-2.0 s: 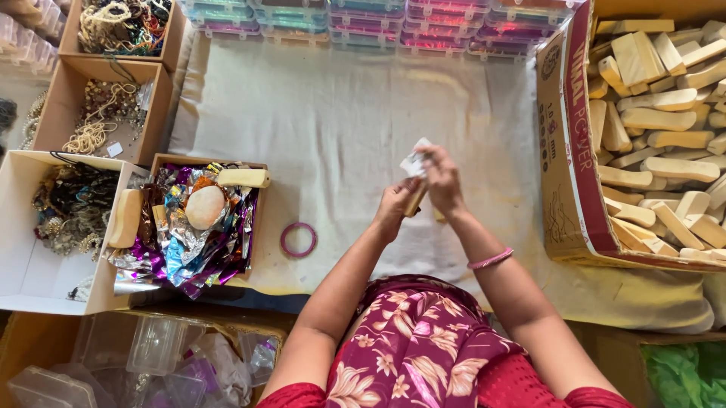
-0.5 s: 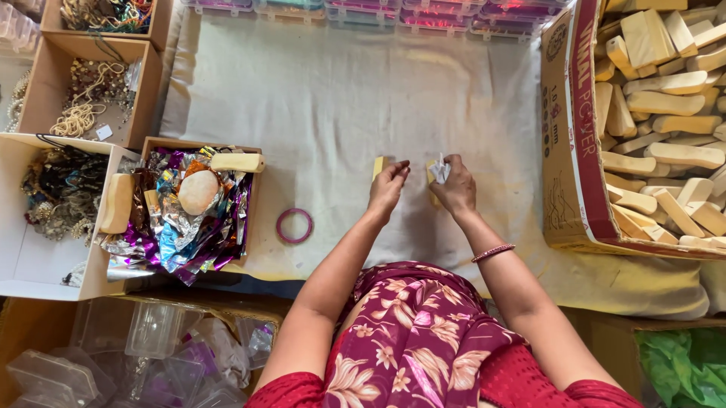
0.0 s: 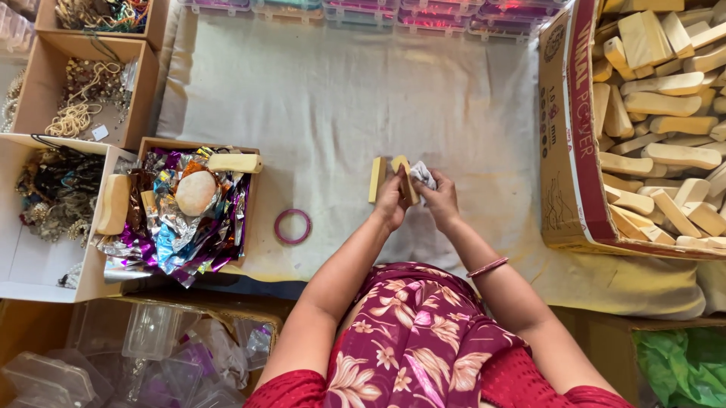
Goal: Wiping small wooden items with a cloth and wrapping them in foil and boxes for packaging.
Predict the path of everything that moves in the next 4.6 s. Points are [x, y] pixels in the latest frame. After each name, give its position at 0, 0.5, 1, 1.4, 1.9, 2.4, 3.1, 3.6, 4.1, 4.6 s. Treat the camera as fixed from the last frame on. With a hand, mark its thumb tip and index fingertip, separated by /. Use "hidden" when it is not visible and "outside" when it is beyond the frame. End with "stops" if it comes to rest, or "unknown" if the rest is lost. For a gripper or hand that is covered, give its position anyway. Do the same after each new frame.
white wiping cloth: [422, 175] [423, 152] [409, 156] [394, 178] [398, 161] [393, 157] [412, 173] [409, 152] [405, 167] [428, 165]
small wooden block: [375, 179] [375, 179] [379, 182] [383, 186] [422, 170] stops
small wooden block: [405, 179] [407, 180] [381, 173] [376, 182] hidden hidden [395, 182] [397, 191] [399, 200] [405, 190]
left hand: [403, 168]/[410, 168] [400, 165]/[410, 165] [374, 159]/[378, 151] [376, 171]/[371, 168] [388, 166]/[400, 157] [373, 158]/[390, 150] [386, 163]/[401, 160] [368, 153]/[399, 149] [370, 163]/[410, 166] [399, 165]/[405, 166]
right hand: [417, 181]/[418, 168] [417, 164]/[419, 148] [403, 170]/[404, 155] [388, 186]/[392, 168] [384, 195]/[391, 165] [376, 206]/[381, 167] [417, 159]/[414, 153] [398, 179]/[398, 158] [400, 172]/[402, 154] [419, 163]/[422, 154]

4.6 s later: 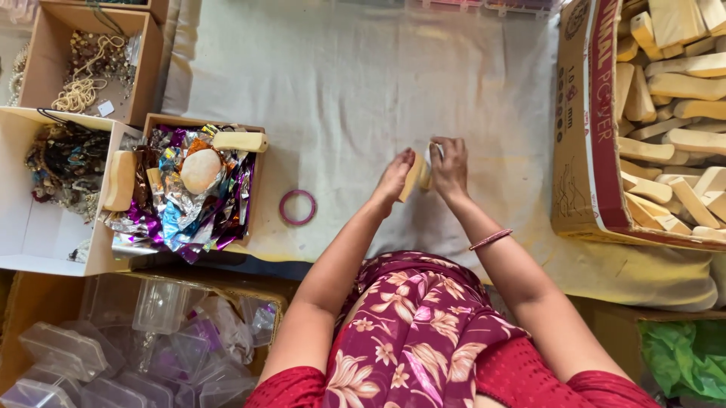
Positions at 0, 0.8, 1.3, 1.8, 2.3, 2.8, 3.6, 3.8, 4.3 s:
white wiping cloth: [436, 152] [403, 148] [420, 147] [403, 153] [422, 140] [414, 152] [398, 174] [428, 142] [427, 139]
small wooden block: [424, 177] [427, 170] [428, 167] [409, 141] [418, 136] [432, 129] [445, 149] hidden hidden
small wooden block: [411, 177] [400, 168] [393, 162] [387, 157] [399, 149] [395, 138] [411, 149] [407, 179] [403, 176]
left hand: [406, 151]/[412, 153] [403, 151]/[416, 135] [388, 148]/[393, 142] [379, 144]/[396, 139] [389, 141]/[414, 132] [390, 136]/[420, 131] [403, 153]/[425, 152] [402, 157]/[421, 154] [397, 154]/[419, 150]
right hand: [426, 150]/[430, 140] [397, 170]/[410, 135] [416, 151]/[428, 128] [414, 166]/[408, 142] [396, 178]/[404, 142] [391, 191]/[402, 149] [397, 199]/[403, 156] [403, 178]/[410, 139] [400, 185]/[402, 142]

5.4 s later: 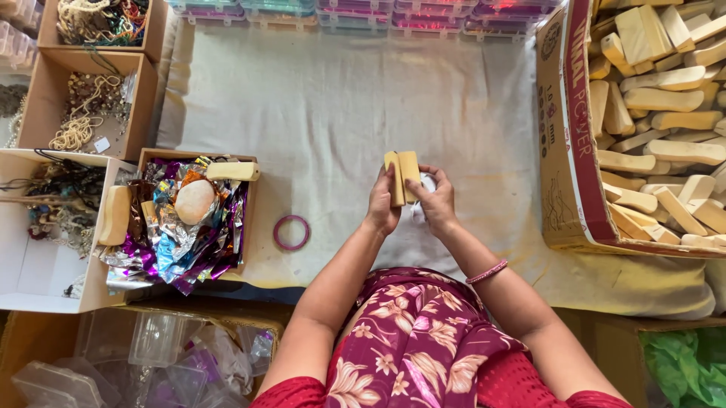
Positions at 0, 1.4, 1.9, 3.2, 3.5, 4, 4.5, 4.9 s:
white wiping cloth: [425, 189] [402, 192] [436, 135] [419, 170] [406, 164] [411, 192] [445, 143] [424, 161]
small wooden block: [410, 175] [396, 157] [432, 203] hidden hidden hidden hidden hidden
small wooden block: [394, 178] [382, 158] [420, 195] [416, 167] [402, 145] [391, 164] [424, 144] [416, 200]
left hand: [389, 163]/[401, 156] [384, 155]/[389, 149] [415, 170]/[425, 148] [416, 172]/[415, 150] [387, 155]/[404, 145] [378, 149]/[380, 139] [413, 166]/[429, 155] [418, 176]/[432, 174]
right hand: [411, 180]/[418, 166] [414, 198]/[413, 171] [432, 144]/[450, 115] [426, 162]/[421, 145] [388, 208]/[397, 167] [402, 188]/[411, 162] [406, 190]/[430, 154] [421, 158]/[424, 158]

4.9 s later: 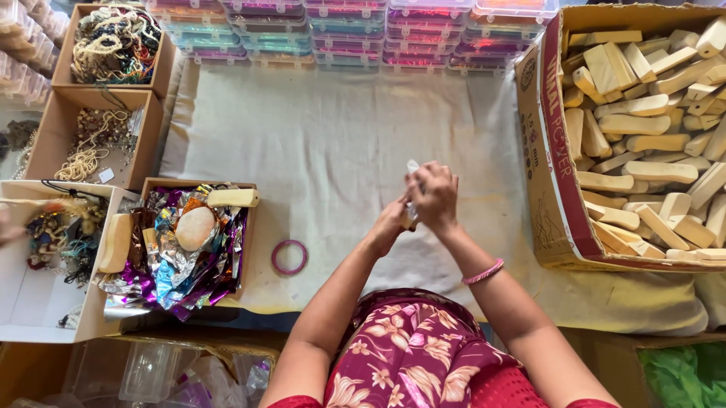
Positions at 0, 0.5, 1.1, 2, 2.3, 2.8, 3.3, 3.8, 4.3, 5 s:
white wiping cloth: [413, 181] [413, 197] [435, 180] [423, 211] [414, 185] [416, 170] [399, 214] [415, 203] [430, 193] [414, 201]
small wooden block: hidden hidden hidden hidden hidden hidden hidden [414, 185] [402, 207] [433, 185]
small wooden block: [407, 219] [404, 194] [420, 207] [401, 203] [402, 199] [404, 192] [406, 184] [404, 180] [393, 191] [374, 205]
left hand: [407, 196]/[421, 194] [395, 191]/[412, 189] [411, 199]/[422, 191] [395, 190]/[391, 190] [389, 185]/[408, 184] [389, 194]/[408, 187] [394, 185]/[405, 175] [389, 186]/[409, 178] [399, 193]/[398, 184] [364, 197]/[379, 193]
right hand: [409, 178]/[412, 178] [409, 186]/[416, 169] [430, 163]/[426, 157] [413, 188]/[416, 190] [383, 212]/[389, 181] [390, 202]/[392, 184] [405, 198]/[405, 180] [385, 208]/[386, 182] [428, 189]/[437, 178] [411, 208]/[404, 202]

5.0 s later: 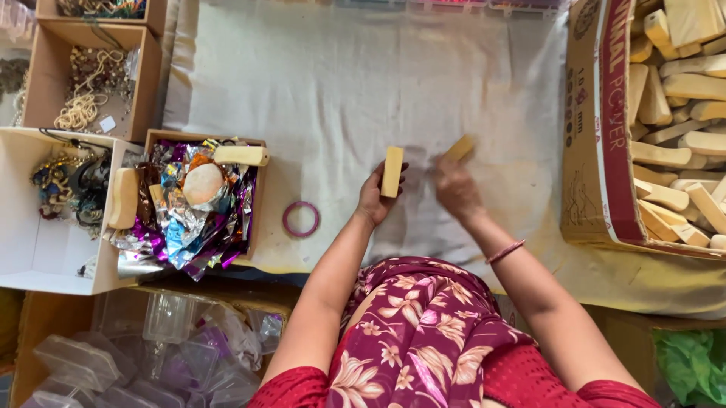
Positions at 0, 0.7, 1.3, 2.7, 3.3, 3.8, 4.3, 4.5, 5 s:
white wiping cloth: [436, 170] [394, 167] [393, 167] [387, 186] [401, 170] [401, 171] [411, 164] [406, 213] [400, 183]
small wooden block: [457, 152] [477, 131] stops
small wooden block: [391, 171] [400, 180] [398, 182] [406, 167] [398, 187] [405, 187] [399, 180] [400, 177] [409, 167]
left hand: [381, 162]/[397, 158] [377, 151]/[403, 163] [376, 152]/[402, 166] [377, 154]/[400, 174] [388, 162]/[404, 168] [398, 171]/[405, 172] [394, 168]/[403, 171] stops
right hand: [432, 178]/[425, 171] [412, 186]/[401, 173] [411, 185]/[397, 173] [399, 191]/[390, 179] [413, 183]/[400, 173] [416, 186]/[402, 176] [421, 176]/[411, 168] [414, 203]/[412, 202] [398, 193]/[394, 177]

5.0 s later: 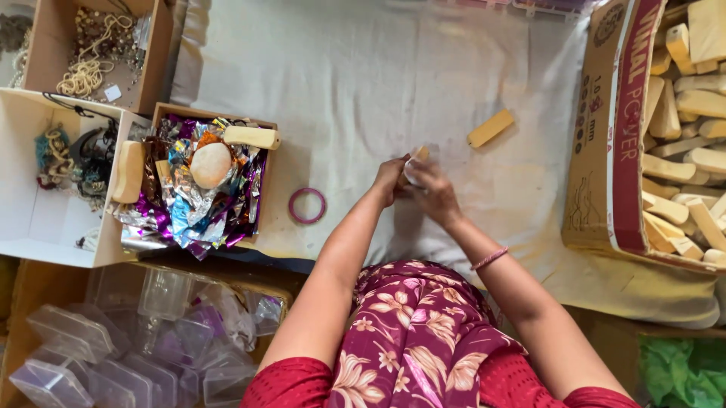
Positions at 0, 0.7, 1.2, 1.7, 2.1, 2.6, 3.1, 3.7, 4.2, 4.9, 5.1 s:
white wiping cloth: [412, 173] [404, 173] [426, 167] [428, 147] [423, 147] [436, 150] [431, 166] [432, 147] [425, 157] [415, 170] [446, 143]
small wooden block: [419, 158] [414, 157] [408, 168] [410, 163] [407, 166] [421, 156] [427, 153] [414, 170] [416, 171] [422, 155] [425, 173]
left hand: [407, 154]/[414, 160] [394, 143]/[416, 155] [392, 140]/[420, 158] [391, 137]/[422, 156] [388, 136]/[421, 158] [414, 151]/[425, 155] [403, 141]/[425, 145] [399, 137]/[424, 152] [402, 138]/[424, 154] [413, 152]/[422, 151] [412, 147]/[432, 156]
right hand: [409, 184]/[407, 167] [412, 183]/[403, 171] [426, 166]/[420, 156] [431, 157]/[423, 146] [422, 166]/[414, 154] [443, 163]/[437, 147] [433, 183]/[418, 170] [431, 168]/[421, 153] [429, 170]/[423, 151] [433, 182]/[424, 177] [447, 168]/[439, 149]

